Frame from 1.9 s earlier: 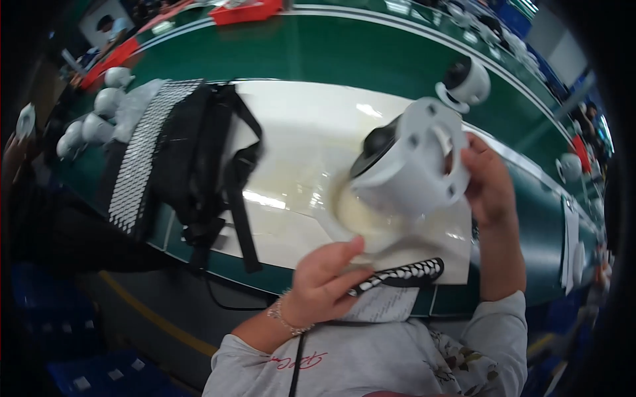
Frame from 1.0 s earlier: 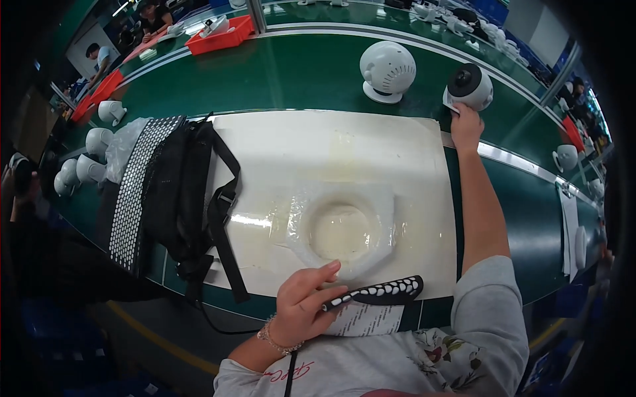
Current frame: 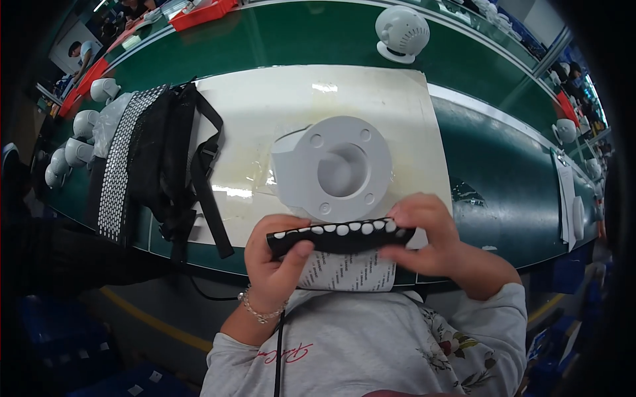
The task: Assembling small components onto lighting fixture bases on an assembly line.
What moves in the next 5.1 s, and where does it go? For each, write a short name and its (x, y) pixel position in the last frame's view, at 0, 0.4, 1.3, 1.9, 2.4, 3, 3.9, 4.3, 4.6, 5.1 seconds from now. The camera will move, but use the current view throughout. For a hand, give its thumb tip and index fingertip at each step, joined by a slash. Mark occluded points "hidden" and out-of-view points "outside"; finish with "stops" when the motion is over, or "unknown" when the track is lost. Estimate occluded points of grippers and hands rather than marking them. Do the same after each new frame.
white round fixture with ring base: (333, 169) (333, 169) (333, 169) (333, 169) (333, 169) (326, 167) (306, 169) (308, 168) (311, 170) (316, 170)
left hand: (313, 240)/(299, 233) (321, 257)/(304, 251) (324, 258)/(311, 252) (321, 261)/(305, 254) (318, 260)/(309, 253) (326, 249)/(316, 237) (328, 249)/(318, 237) (327, 246)/(319, 235) (326, 244)/(319, 234) (326, 245)/(323, 231)
right hand: (388, 246)/(396, 211) (401, 231)/(398, 197) (393, 236)/(402, 221) (367, 237)/(372, 225) (389, 201)/(409, 168) (383, 161)/(371, 141) (344, 142)/(338, 95) (346, 184)/(341, 157) (341, 211)/(351, 205) (346, 244)/(350, 209)

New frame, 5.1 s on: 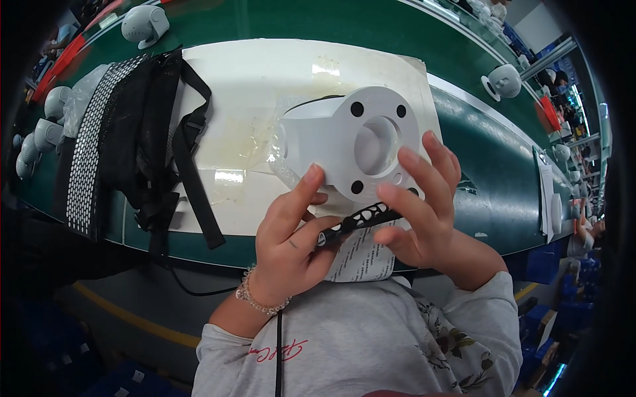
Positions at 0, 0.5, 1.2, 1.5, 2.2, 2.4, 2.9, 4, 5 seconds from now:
black adhesive pad sheet: (358, 224) (364, 220) (366, 225) (369, 226) (335, 198) (330, 190) (339, 185) (340, 182) (309, 214)
white round fixture with ring base: (350, 146) (354, 144) (361, 133) (435, 41) (550, 121) stops
white round fixture with ring base: (145, 25) (145, 25) (145, 25) (145, 25) (145, 25) (145, 25) (145, 25) (145, 25) outside
left hand: (334, 232)/(335, 216) (329, 236)/(336, 215) (326, 239)/(330, 220) (332, 236)/(336, 222) (305, 208)/(294, 199) (297, 197)/(287, 182) (316, 198)/(302, 186) (319, 195)/(309, 195) (285, 228)/(270, 224)
right hand: (369, 230)/(372, 193) (403, 185)/(401, 179) (428, 140)/(402, 115) (432, 59)/(431, 49) (397, 193)/(370, 144) (365, 216)/(359, 154) (370, 185)/(369, 154) (372, 176)/(373, 158) (263, 34)/(276, 25)

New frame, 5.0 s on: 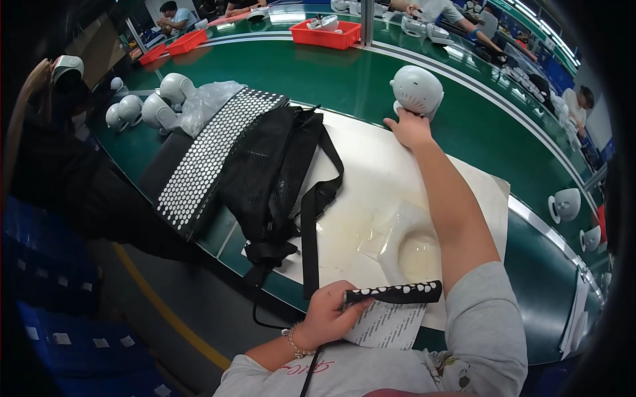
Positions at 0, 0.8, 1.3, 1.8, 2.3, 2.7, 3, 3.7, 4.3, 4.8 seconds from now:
black adhesive pad sheet: (393, 297) (385, 286) (390, 311) (401, 321) (413, 327) (420, 316) (417, 314) (421, 316) (419, 313) (421, 310)
white round fixture with ring base: (416, 92) (494, 177) (452, 268) (447, 262) (447, 262) (450, 266) (458, 269) (480, 279) (542, 167) (563, 202)
left hand: (370, 301)/(360, 294) (359, 289)/(348, 292) (364, 315)/(357, 306) (380, 325)/(370, 316) (387, 329)/(387, 323) (394, 318)/(401, 311) (394, 316)/(400, 309) (392, 318)/(399, 311) (394, 315)/(399, 309) (395, 312)/(395, 305)
right hand: (387, 120)/(398, 113) (517, 157)/(507, 160) (480, 252)/(468, 249) (435, 328)/(444, 318) (462, 303)/(470, 298) (450, 302)/(454, 297) (447, 307)/(452, 294) (464, 278)/(454, 262) (505, 171)/(507, 169) (473, 179)/(480, 166)

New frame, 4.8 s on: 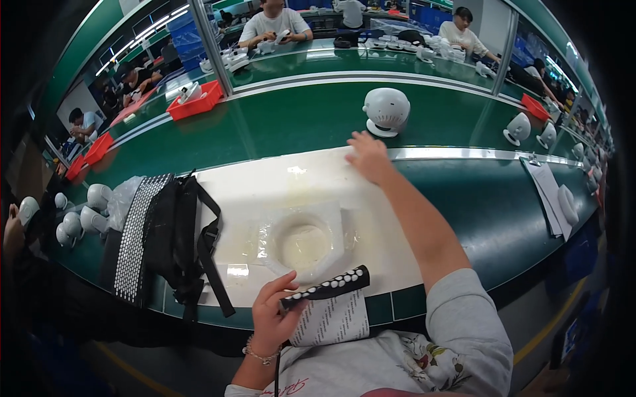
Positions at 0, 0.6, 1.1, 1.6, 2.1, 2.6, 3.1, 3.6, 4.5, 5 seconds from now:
black adhesive pad sheet: (328, 290) (292, 212) (295, 207) (299, 205) (306, 205) (314, 230) (306, 335) (306, 314) (295, 317) (291, 310)
white round fixture with ring base: (28, 210) (28, 210) (28, 210) (28, 210) (178, 215) (185, 215) (283, 205) (291, 241) stops
left hand: (305, 301)/(296, 294) (272, 209)/(264, 198) (276, 207)/(272, 202) (279, 204)/(272, 202) (285, 208)/(276, 200) (287, 213)/(282, 199) (265, 360)/(265, 353) (279, 343)/(269, 334) (299, 328)/(279, 324) (294, 327)/(273, 329)
right hand: (348, 157)/(352, 143) (340, 169)/(341, 156) (346, 167)/(345, 156) (348, 164)/(347, 153) (204, 269)/(196, 246) (206, 189)/(209, 173) (310, 127)/(307, 131) (287, 208)/(285, 192) (328, 320)/(322, 306) (323, 310)/(316, 303)

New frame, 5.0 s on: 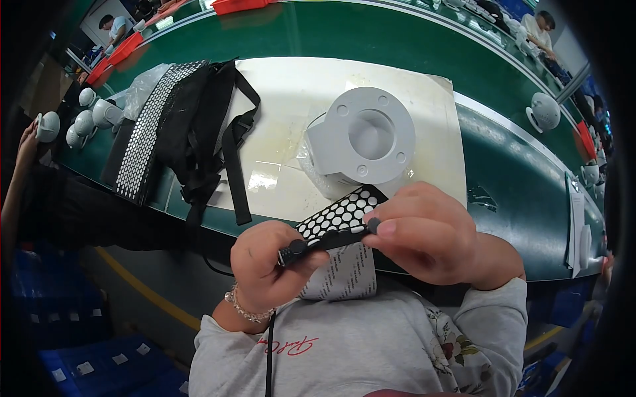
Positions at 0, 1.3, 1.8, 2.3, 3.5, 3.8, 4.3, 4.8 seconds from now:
black adhesive pad sheet: (336, 233) (360, 230) (360, 225) (361, 226) (352, 216) (358, 219) (359, 224) (363, 227)
white round fixture with ring base: (360, 139) (354, 133) (340, 125) (329, 134) (346, 149) (348, 150) (357, 145) (367, 136)
left hand: (329, 256)/(301, 253) (344, 245)/(316, 237) (344, 234)/(316, 230) (345, 238)/(336, 223) (346, 229)/(316, 235) (344, 228)/(314, 236) (345, 227)/(312, 238) (336, 227)/(316, 226)
right hand: (376, 243)/(386, 231) (401, 99)/(405, 38) (395, 116)/(360, 56) (356, 115)/(343, 63) (379, 212)/(382, 192) (385, 216)/(393, 214) (406, 172)/(407, 164) (413, 154)/(398, 140)

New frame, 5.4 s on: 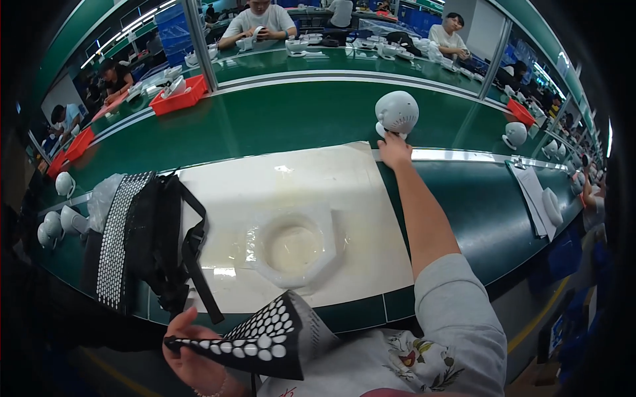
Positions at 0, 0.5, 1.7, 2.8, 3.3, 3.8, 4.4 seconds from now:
black adhesive pad sheet: (258, 342) (293, 380) (292, 305) (320, 290) (317, 286) (301, 283) (304, 283)
white round fixture with ring base: (396, 114) (444, 141) stops
left hand: (182, 348)/(183, 309) (200, 349)/(220, 330) (254, 320)/(243, 304) (298, 303)/(289, 294) (302, 302)/(291, 283) (286, 295)/(274, 288) (279, 297)/(271, 301)
right hand: (382, 142)/(385, 135) (350, 191)/(345, 178) (358, 331)/(316, 289) (347, 286)/(339, 254) (343, 282)/(340, 264) (345, 284)/(327, 254) (340, 275)/(336, 265)

